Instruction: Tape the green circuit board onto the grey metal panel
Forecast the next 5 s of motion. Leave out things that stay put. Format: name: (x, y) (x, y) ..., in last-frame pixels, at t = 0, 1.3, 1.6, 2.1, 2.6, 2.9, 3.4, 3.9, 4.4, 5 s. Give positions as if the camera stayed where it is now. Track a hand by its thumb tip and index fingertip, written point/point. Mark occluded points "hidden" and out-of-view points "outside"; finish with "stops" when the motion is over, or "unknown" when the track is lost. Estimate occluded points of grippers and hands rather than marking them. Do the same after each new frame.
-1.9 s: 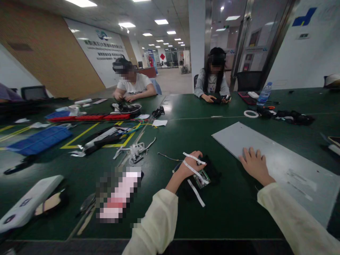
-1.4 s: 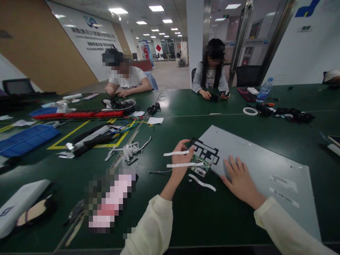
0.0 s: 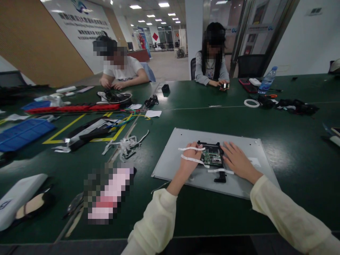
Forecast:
green circuit board in black bracket: (211, 157) (212, 159) (213, 159) (214, 160) (215, 161) stops
white tape strip: (194, 160) (153, 212) (150, 234) (149, 228) (161, 205) (203, 167) stops
white tape strip: (191, 148) (157, 191) (155, 209) (147, 206) (163, 184) (206, 154) stops
left hand: (201, 147)/(201, 152) (172, 189)/(170, 166) (173, 210)/(176, 183) (166, 199)/(172, 188) (185, 178)/(185, 156) (219, 155)/(221, 144) (217, 157)/(217, 146) (217, 155)/(217, 146) (217, 156)/(217, 147) (218, 157)/(218, 149)
right hand: (225, 158)/(221, 148) (217, 167)/(212, 150) (218, 166)/(213, 150) (217, 167)/(213, 154) (218, 163)/(213, 152) (231, 152)/(225, 146) (226, 158)/(220, 149) (232, 174)/(229, 173) (232, 178)/(230, 174) (231, 169)/(232, 172)

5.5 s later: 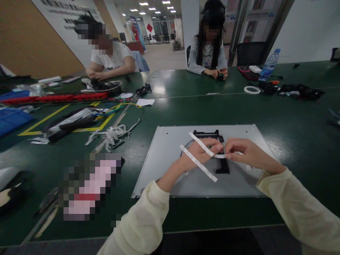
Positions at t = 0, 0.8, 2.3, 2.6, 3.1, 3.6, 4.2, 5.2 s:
white tape strip: (221, 156) (227, 151) (222, 146) (222, 142) (222, 142) (221, 144) (223, 147) (225, 159)
white tape strip: (198, 164) (196, 165) (192, 160) (194, 163) (197, 164) (197, 161) (201, 162) (214, 180)
white tape strip: (201, 145) (199, 147) (194, 142) (194, 148) (196, 147) (195, 144) (200, 144) (211, 157)
left hand: (223, 147)/(224, 152) (222, 154)/(221, 157) (215, 148)/(214, 153) (214, 144)/(214, 145) (222, 150)/(216, 125) (219, 147)/(218, 149) (219, 147)/(213, 152) (218, 160)/(214, 161)
right hand: (226, 157)/(227, 158) (227, 155)/(228, 154) (230, 147)/(232, 150) (232, 144)/(233, 148) (232, 149)/(229, 148) (227, 146)/(226, 148) (230, 144)/(233, 149) (230, 158)/(237, 163)

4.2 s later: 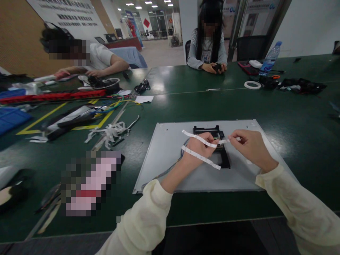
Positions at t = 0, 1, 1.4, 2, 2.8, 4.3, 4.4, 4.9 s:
white tape strip: (224, 142) (225, 154) (225, 155) (227, 156) hidden (226, 154) stops
white tape strip: (201, 157) (214, 174) (215, 174) (213, 175) (199, 161) (217, 130) stops
white tape strip: (200, 139) (211, 152) (211, 152) (209, 151) (197, 143) (206, 127) stops
left hand: (219, 142)/(213, 147) (218, 155)/(214, 156) (217, 156)/(213, 156) (212, 155)/(209, 156) (212, 140)/(208, 149) (206, 130)/(212, 126) (206, 130)/(212, 127) (206, 131)/(214, 128)
right hand: (230, 138)/(233, 144) (230, 153)/(237, 158) (231, 153)/(239, 157) (238, 148)/(244, 153) (216, 169)/(214, 168) (226, 137)/(223, 127) stops

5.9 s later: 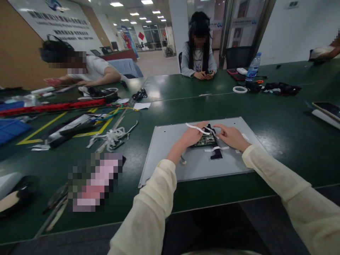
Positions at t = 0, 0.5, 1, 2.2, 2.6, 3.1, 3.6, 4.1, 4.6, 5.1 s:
white tape strip: (198, 128) (201, 135) (200, 133) (200, 133) (200, 133) (200, 133) (209, 127) (208, 126) (209, 128) (216, 130)
left hand: (204, 130)/(209, 123) (209, 135)/(211, 132) (209, 135)/(209, 131) (207, 134)/(205, 129) (208, 135)/(205, 132) (207, 136)/(205, 131) (208, 134)/(204, 129) (208, 132)/(200, 121) (209, 131)/(209, 132) (211, 136)/(214, 135)
right hand: (219, 135)/(214, 128) (219, 133)/(214, 127) (218, 134)/(214, 127) (216, 137)/(210, 127) (214, 139)/(208, 136) (212, 140)/(206, 137) (218, 130)/(214, 129) (221, 126)/(220, 126) (219, 129)/(218, 129) (221, 126)/(219, 126)

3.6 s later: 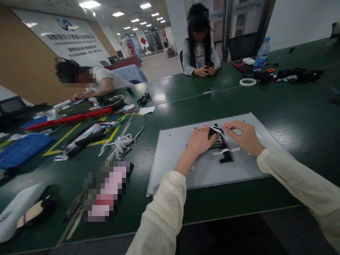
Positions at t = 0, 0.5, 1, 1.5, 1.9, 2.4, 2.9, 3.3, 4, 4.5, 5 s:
white tape strip: (216, 127) (215, 126) (216, 128) (224, 130) (226, 132) (227, 133) (215, 119) (200, 125) (187, 140) (190, 143) (189, 146)
left hand: (216, 135)/(211, 129) (216, 133)/(206, 121) (216, 132)/(217, 132) (219, 137)/(223, 136) (223, 140)/(225, 139) (225, 141)/(227, 139) (196, 127)/(198, 123) (191, 151)/(194, 133) (184, 138)/(188, 135) (188, 140)/(192, 137) (185, 136)/(183, 127)
right hand: (227, 130)/(222, 129) (230, 126)/(228, 125) (228, 130)/(226, 129) (229, 126)/(228, 126) (229, 126)/(228, 126) (230, 125)/(229, 125) (237, 121)/(236, 119) (212, 133)/(207, 131) (193, 151)/(190, 151) (190, 165)/(190, 158) (192, 167)/(194, 169)

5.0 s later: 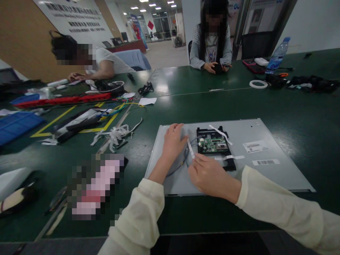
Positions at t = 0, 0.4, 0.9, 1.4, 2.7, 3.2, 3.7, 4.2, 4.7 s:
grey metal panel: (217, 156) (217, 156) (216, 154) (251, 140) hidden hidden (313, 129) stops
white tape strip: (190, 148) (296, 107) stops
left hand: (186, 136)/(185, 125) (183, 133)/(179, 118) (182, 132)/(179, 117) (182, 133)/(178, 119) (186, 139)/(184, 126) (189, 141)/(188, 129) stops
right hand: (192, 172)/(194, 174) (188, 180)/(179, 170) (188, 198)/(174, 186) (205, 141)/(200, 133) unknown

